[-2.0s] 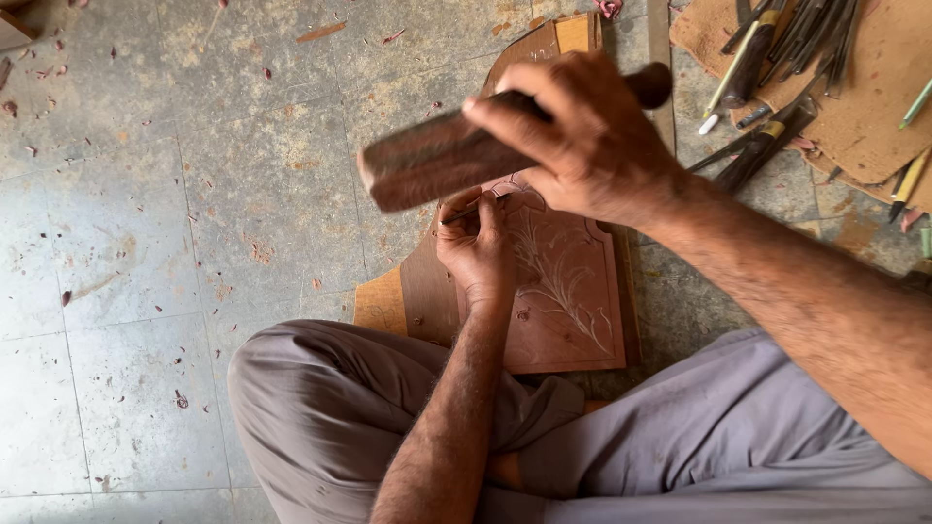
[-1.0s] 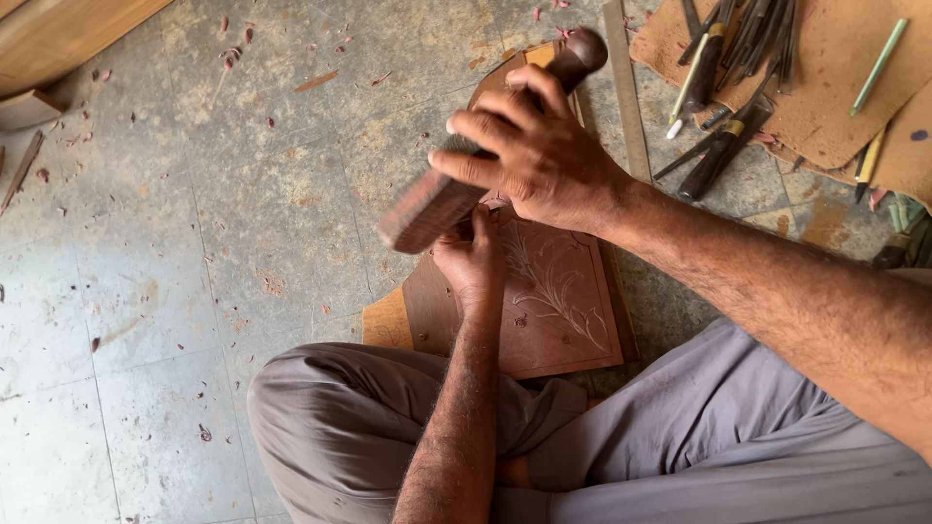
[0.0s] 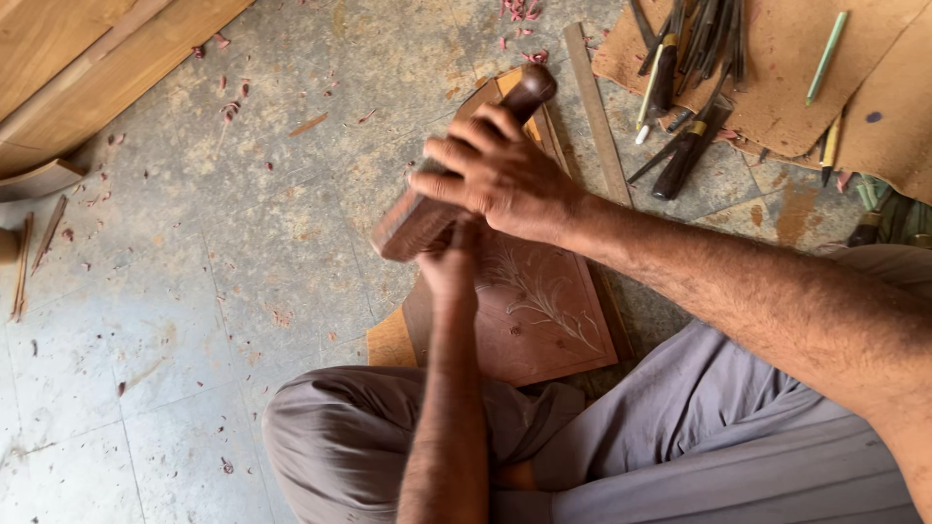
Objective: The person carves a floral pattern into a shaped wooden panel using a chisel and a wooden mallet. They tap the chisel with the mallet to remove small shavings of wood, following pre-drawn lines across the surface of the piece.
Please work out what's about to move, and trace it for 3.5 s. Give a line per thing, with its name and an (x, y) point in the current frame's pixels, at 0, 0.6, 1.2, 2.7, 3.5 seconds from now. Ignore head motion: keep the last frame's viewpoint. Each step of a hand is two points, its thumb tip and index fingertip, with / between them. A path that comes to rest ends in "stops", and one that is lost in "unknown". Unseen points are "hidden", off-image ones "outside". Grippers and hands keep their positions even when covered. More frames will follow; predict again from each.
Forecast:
wooden mallet: (457, 169) (511, 92) (560, 65) (459, 180) (467, 162)
left hand: (468, 217)/(449, 205) (451, 198)/(444, 190) (454, 191)/(450, 190) (461, 230)/(454, 224) (464, 225)/(456, 221)
right hand: (464, 197)/(415, 185) (517, 120)/(487, 61) (558, 100)/(565, 39) (457, 197)/(418, 194) (460, 178)/(418, 177)

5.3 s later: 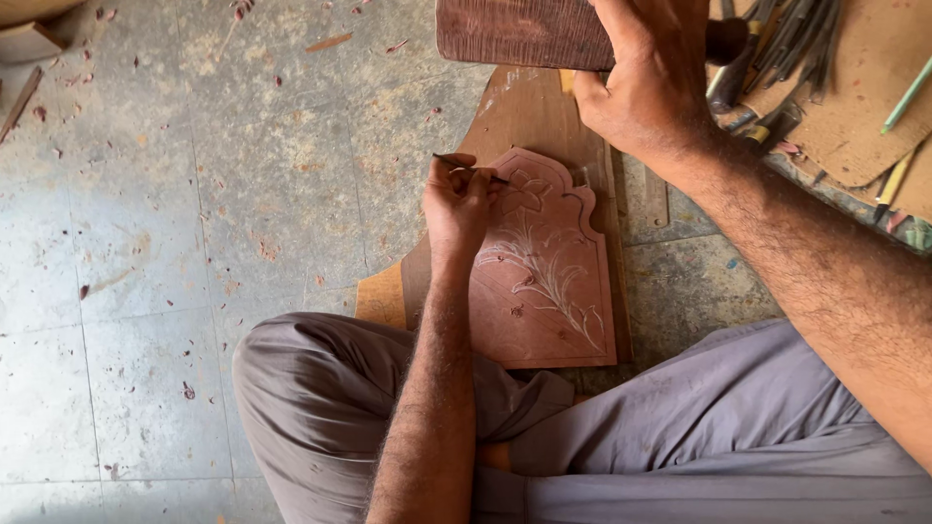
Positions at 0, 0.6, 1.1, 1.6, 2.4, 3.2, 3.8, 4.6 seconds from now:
wooden mallet: (580, 32) (528, 69) (551, 67) (567, 62) (584, 70) (774, 105) (684, 105) (616, 58)
thin metal chisel: (469, 170) (476, 162) (485, 159) (491, 158) (498, 149) (423, 151) (454, 198) (504, 135)
left hand: (484, 173)/(475, 162) (492, 167)/(488, 160) (498, 171)/(498, 162) (503, 168)/(504, 163) (509, 166)/(512, 162) (440, 159)/(444, 152) (459, 192)/(470, 191) (504, 146)/(508, 140)
right hand: (585, 65)/outside (541, 77)/(502, 56) (563, 70)/(513, 38) (570, 70)/(529, 29) (585, 89)/(550, 38) (724, 118)/(761, 78) (649, 141)/(677, 96) (607, 110)/(630, 43)

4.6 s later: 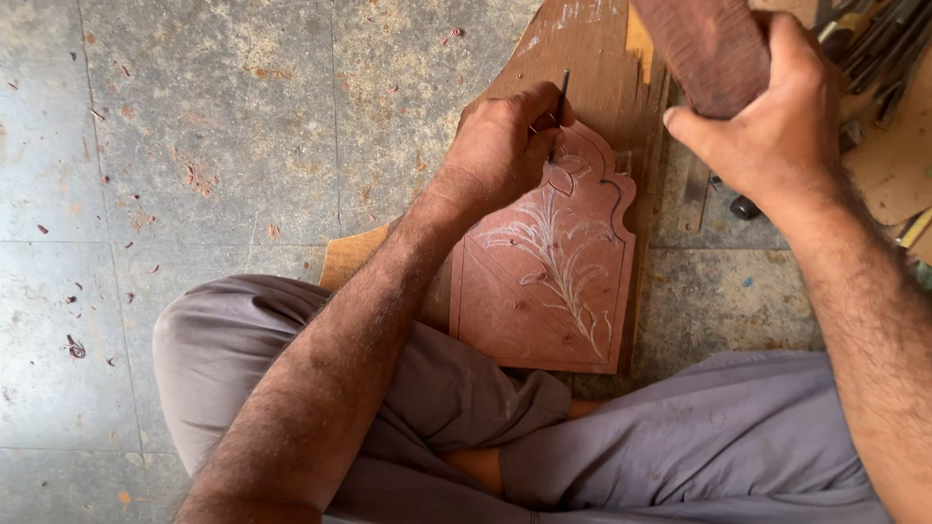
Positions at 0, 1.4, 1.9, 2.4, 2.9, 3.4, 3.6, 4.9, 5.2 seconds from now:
wooden mallet: (714, 51) (712, 90) (706, 91) (705, 95) (703, 98) (690, 91) (676, 88) (723, 41) (723, 40)
thin metal chisel: (559, 115) (566, 128) (568, 130) (572, 137) (577, 141) (566, 200) (561, 229) (483, 41) (481, 39)
left hand: (557, 128)/(563, 122) (565, 139)/(569, 136) (564, 142)/(569, 140) (574, 149)/(578, 149) (579, 155)/(582, 156) (526, 225)/(554, 205) (525, 256)/(533, 236) (487, 33)/(501, 38) (484, 36)/(499, 38)
right hand: (682, 110)/(736, 38) (677, 124)/(733, 27) (669, 126)/(725, 31) unknown

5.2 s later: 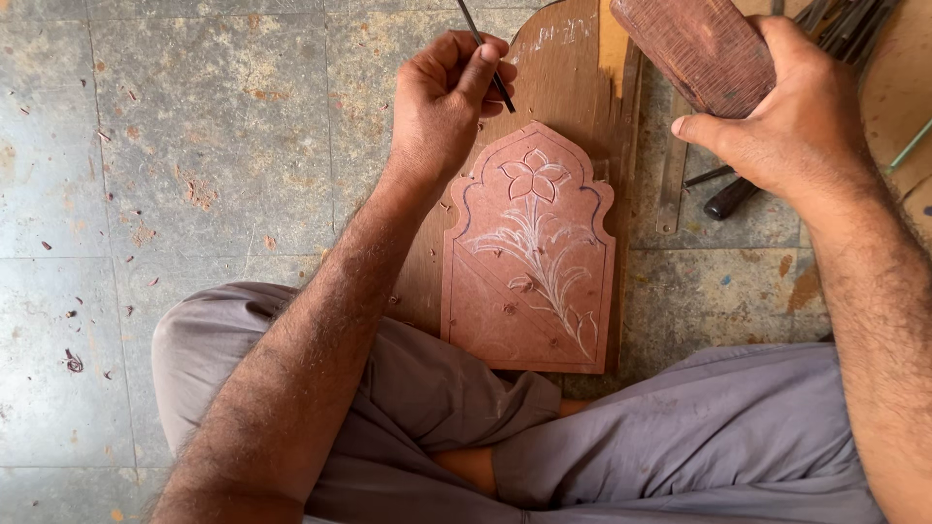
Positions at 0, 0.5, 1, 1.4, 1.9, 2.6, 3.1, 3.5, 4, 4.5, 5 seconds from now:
wooden mallet: (714, 61) (777, 55) (732, 199) (725, 173) (726, 171) (710, 176) (716, 164) (711, 149) (701, 139) (704, 132) (709, 108)
thin metal chisel: (485, 52) (554, 105) (614, 151) (608, 165) (602, 172) (608, 169) (606, 154) (608, 144) (601, 134) (601, 120) (598, 111)
left hand: (489, 50)/(502, 52) (566, 108)/(582, 96) (599, 167)/(622, 167) (591, 180)/(610, 184) (587, 186)/(603, 190) (588, 187)/(603, 189) (589, 169)/(601, 176) (592, 156)/(601, 164) (586, 145)/(596, 156) (581, 135)/(592, 146) (576, 129)/(586, 137)
right hand: (680, 127)/(728, 40) (723, 122)/(783, 17) (671, 221)/(717, 196) (657, 201)/(723, 167) (652, 206)/(744, 153) (648, 206)/(744, 142) (653, 196)/(742, 126) (659, 193)/(740, 119) (666, 186)/(743, 103) (672, 189)/(742, 103) (680, 177)/(756, 79)

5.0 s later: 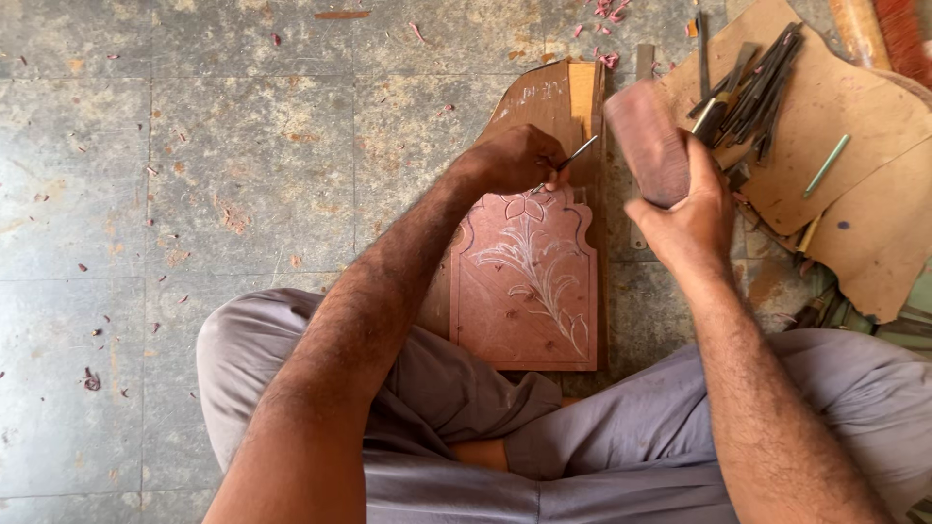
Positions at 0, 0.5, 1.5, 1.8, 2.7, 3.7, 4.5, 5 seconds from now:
wooden mallet: (655, 157) (653, 147) (641, 143) (633, 145) (626, 118) (584, 141) (563, 132) (571, 132)
thin metal chisel: (569, 160) (562, 160) (553, 158) (549, 157) (467, 196) (484, 192) (497, 189) hidden
left hand: (553, 175)/(561, 181) (548, 173)/(556, 178) (542, 176)/(547, 172) (538, 177)/(543, 173) (496, 192)/(497, 189) (492, 184)/(483, 178) (506, 184)/(506, 180) (512, 182)/(504, 173)
right hand: (638, 211)/(687, 136) (634, 202)/(680, 122) (620, 200)/(664, 122) (620, 200)/(663, 125) (617, 149)/(608, 68) (570, 169)/(552, 97) (549, 136)/(497, 133) (548, 157)/(507, 132)

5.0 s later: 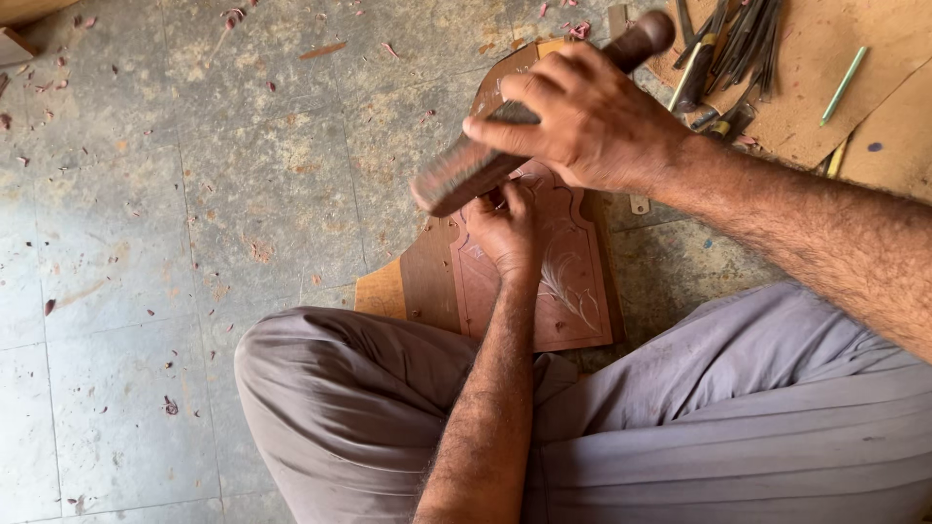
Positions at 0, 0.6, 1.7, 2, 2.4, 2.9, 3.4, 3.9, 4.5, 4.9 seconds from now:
wooden mallet: (536, 119) (546, 107) (537, 99) (559, 93) (552, 92) (548, 92) (562, 90) (569, 87) (573, 78) (606, 102)
thin metal chisel: hidden hidden (503, 174) (512, 176) (511, 173) (508, 169) (513, 164) (512, 163) (515, 156) (523, 157)
left hand: (507, 182)/(498, 175) (512, 178)/(512, 173) (519, 174)/(518, 168) (522, 174)/(523, 166) (527, 175)/(527, 167) (527, 172)/(527, 163) (528, 172)/(531, 164) (531, 171)/(534, 165) (535, 172)/(535, 168) (538, 179)/(540, 173)
right hand: (522, 148)/(473, 134) (525, 134)/(478, 126) (540, 120)/(485, 87) (560, 105)/(493, 87) (557, 116)/(495, 77) (557, 110)/(499, 69) (572, 108)/(512, 63) (573, 106)/(522, 58) (592, 103)/(541, 45) (618, 124)/(570, 60)

